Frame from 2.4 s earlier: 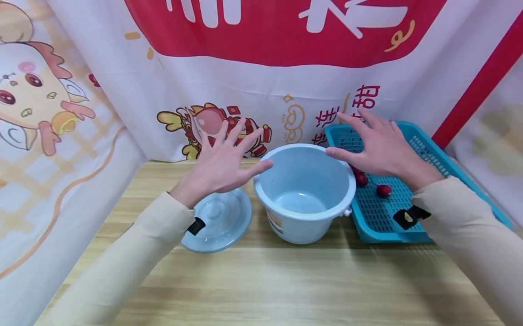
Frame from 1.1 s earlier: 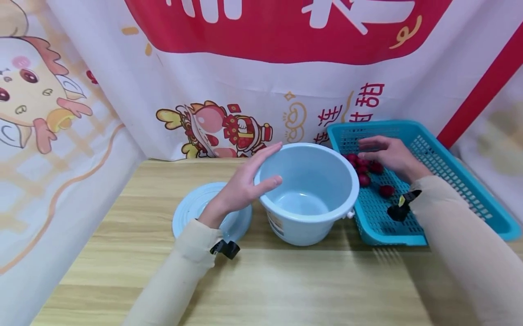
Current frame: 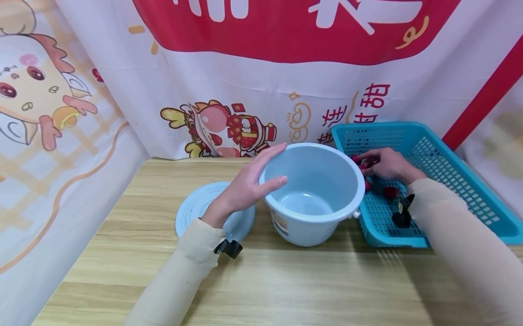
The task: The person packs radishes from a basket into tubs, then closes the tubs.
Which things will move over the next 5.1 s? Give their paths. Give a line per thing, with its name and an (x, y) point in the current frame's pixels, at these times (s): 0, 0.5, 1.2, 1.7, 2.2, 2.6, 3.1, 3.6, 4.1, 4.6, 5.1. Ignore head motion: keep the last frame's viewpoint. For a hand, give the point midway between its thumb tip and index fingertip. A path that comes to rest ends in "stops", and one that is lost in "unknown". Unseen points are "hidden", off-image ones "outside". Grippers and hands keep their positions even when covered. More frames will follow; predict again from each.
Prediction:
red radish: (365, 165) (364, 166) (363, 157) (361, 137) (339, 126) (310, 145) (306, 155) (306, 163) (305, 171) (285, 204) (285, 204)
right hand: (356, 165) (355, 168) (355, 157) (354, 133) (334, 124) (306, 145) (301, 156) (300, 165) (299, 165) (300, 166) (307, 156)

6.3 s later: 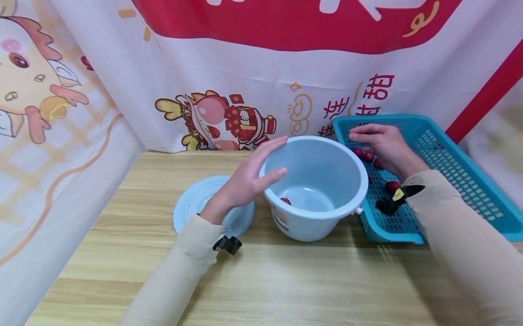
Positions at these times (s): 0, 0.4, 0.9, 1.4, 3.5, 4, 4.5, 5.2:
right hand: (343, 132) (349, 143) (347, 150) (345, 149) (348, 161) unknown

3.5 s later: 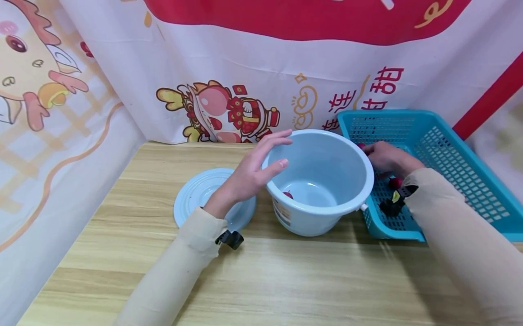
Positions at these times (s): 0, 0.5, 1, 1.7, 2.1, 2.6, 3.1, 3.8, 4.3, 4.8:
red radish: hidden hidden hidden (361, 143) (365, 128) (358, 115) (336, 131) (325, 141) (300, 195) (300, 195)

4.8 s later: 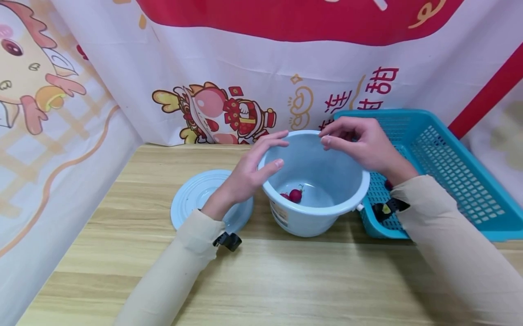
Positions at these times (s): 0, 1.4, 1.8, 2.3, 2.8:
right hand: (318, 137) (339, 130) (342, 134) (342, 138) (342, 139)

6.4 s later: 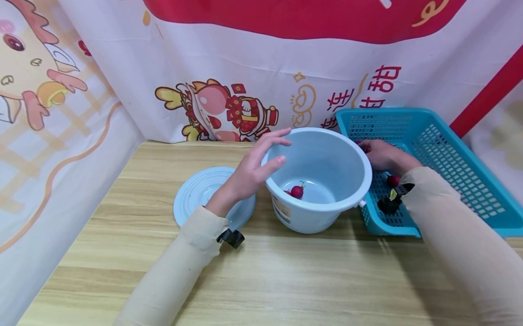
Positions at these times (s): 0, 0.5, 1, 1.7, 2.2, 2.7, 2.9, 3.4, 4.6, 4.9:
red radish: hidden hidden (357, 136) (356, 130) (346, 132) hidden hidden hidden hidden hidden

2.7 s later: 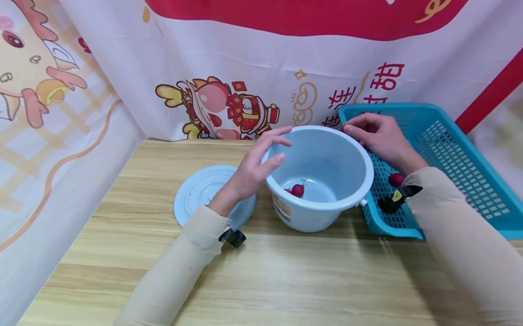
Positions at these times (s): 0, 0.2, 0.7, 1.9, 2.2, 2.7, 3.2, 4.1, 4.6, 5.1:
right hand: (340, 128) (340, 127) (339, 129) (338, 130) (338, 130) (337, 132) (337, 132) (370, 127) (380, 145) (379, 151)

